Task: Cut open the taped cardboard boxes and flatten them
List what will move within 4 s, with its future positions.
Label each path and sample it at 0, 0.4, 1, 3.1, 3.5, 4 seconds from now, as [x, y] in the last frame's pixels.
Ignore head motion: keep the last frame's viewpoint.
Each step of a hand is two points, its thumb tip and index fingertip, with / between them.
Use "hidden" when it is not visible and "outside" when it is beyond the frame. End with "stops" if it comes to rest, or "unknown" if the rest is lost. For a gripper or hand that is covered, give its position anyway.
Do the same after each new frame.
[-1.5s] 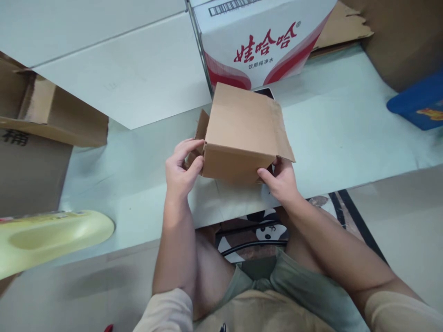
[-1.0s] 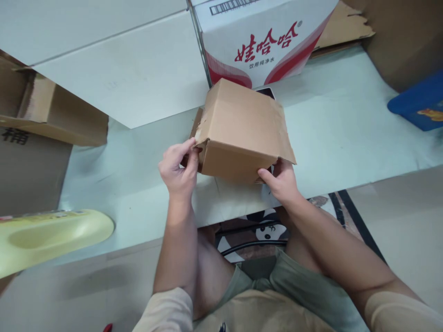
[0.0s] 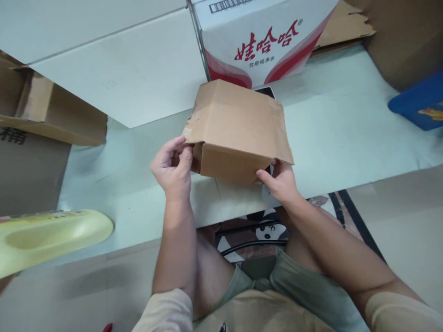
small brown cardboard box: [239, 132] [239, 131] [242, 129] [214, 153] [206, 132] [213, 137]
left hand: [189, 145]/[183, 139] [193, 148]/[184, 133] [211, 154]/[184, 129] [161, 148]/[170, 152] unknown
right hand: [254, 169]/[259, 165] [254, 168]/[262, 164] [265, 161]/[278, 150] [286, 154]/[278, 159] [278, 153]/[272, 149] [271, 153]/[265, 157]

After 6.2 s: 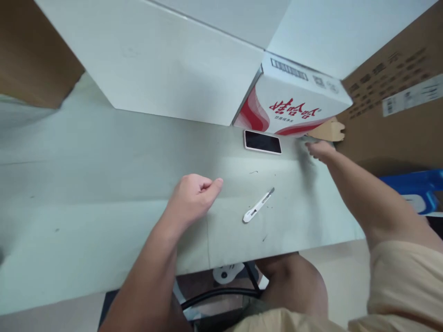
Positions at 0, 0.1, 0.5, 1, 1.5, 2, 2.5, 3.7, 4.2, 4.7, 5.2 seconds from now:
narrow taped cardboard box with torn flaps: [35, 60] [35, 60] [35, 60] [11, 37] [180, 167] [197, 192] [207, 179] [217, 188] [216, 189] [215, 186] [196, 177]
left hand: [221, 180]/[196, 192] [213, 182]/[184, 197] [54, 213]/[23, 259] unknown
right hand: [309, 126]/[308, 127] [294, 136]/[297, 140] [172, 153]/[181, 157] outside [210, 217]/[233, 201] [268, 236]/[253, 216] [301, 225]/[276, 185] [276, 226]/[265, 207] [274, 229]/[263, 217] [284, 221]/[276, 192] [267, 208]/[255, 186]

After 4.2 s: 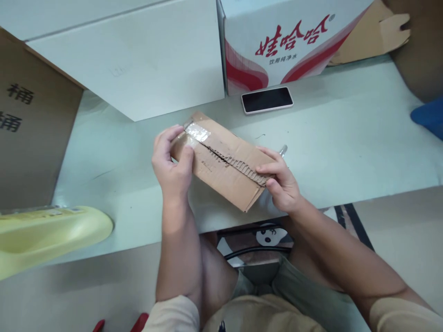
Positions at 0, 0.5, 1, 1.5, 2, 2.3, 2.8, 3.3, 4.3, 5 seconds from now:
narrow taped cardboard box with torn flaps: [223, 162] hidden [235, 153] [259, 121] [262, 152] [263, 146] hidden hidden hidden [212, 178]
white utility knife: [282, 152] [282, 152] [282, 152] [282, 152] [282, 152] [282, 152] [274, 172] [361, 137] [326, 232] [309, 239]
left hand: [188, 148]/[186, 129] [185, 144]/[193, 134] [161, 141]/[164, 131] [189, 139]/[201, 148] [222, 163]/[215, 166] [189, 144]/[195, 127] [223, 159]/[228, 145] [222, 153]/[235, 144] [234, 159]/[235, 141] [234, 158]/[235, 143]
right hand: [266, 182]/[253, 173] [278, 173]/[270, 148] [263, 166]/[254, 149] [267, 196]/[267, 146] [270, 179]/[257, 146] [252, 180]/[241, 155] [273, 166]/[273, 164] [337, 141]/[313, 130] [269, 198]/[260, 200] [273, 197]/[278, 203]

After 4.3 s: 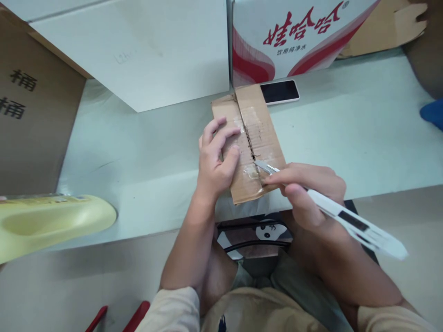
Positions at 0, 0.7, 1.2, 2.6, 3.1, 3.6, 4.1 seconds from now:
narrow taped cardboard box with torn flaps: [249, 146] [251, 145] [251, 145] [251, 145] [261, 140] [267, 121] [229, 110]
white utility knife: [336, 212] [316, 224] [310, 224] [359, 210] [320, 180] [319, 182] [309, 160]
left hand: [239, 149]/[240, 132] [239, 148]/[240, 134] [240, 148]/[240, 134] [236, 147]/[238, 132] [284, 214]/[287, 151] [242, 154]/[241, 131] [188, 124]/[190, 132]
right hand: [274, 187]/[265, 188] [278, 187]/[282, 193] [274, 185]/[280, 192] [308, 186]/[322, 195] [299, 157]/[306, 153] [294, 164]/[297, 156] [295, 142]/[300, 137]

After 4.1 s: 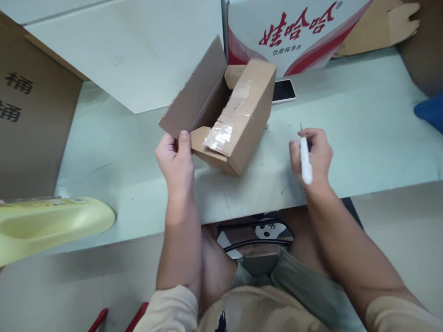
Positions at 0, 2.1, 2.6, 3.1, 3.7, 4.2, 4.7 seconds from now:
narrow taped cardboard box with torn flaps: [225, 111] [248, 190] [248, 194] [248, 188] [248, 186] [240, 180] [225, 163]
white utility knife: [305, 159] [261, 126] stops
right hand: [291, 141]/[296, 136] [293, 151]/[275, 156] [294, 150]/[274, 153] [298, 148]/[282, 154] [298, 150]/[281, 140] [297, 149]/[279, 138] [281, 157]/[273, 141]

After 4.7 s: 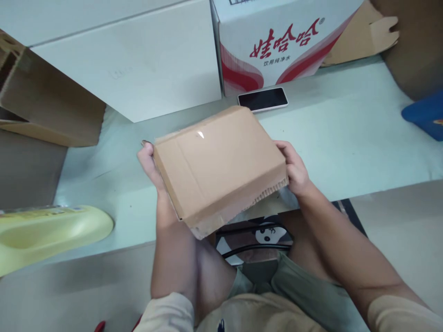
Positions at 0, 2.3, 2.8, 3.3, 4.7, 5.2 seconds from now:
narrow taped cardboard box with torn flaps: [220, 170] [221, 152] [212, 143] [225, 152] [225, 157] [233, 156]

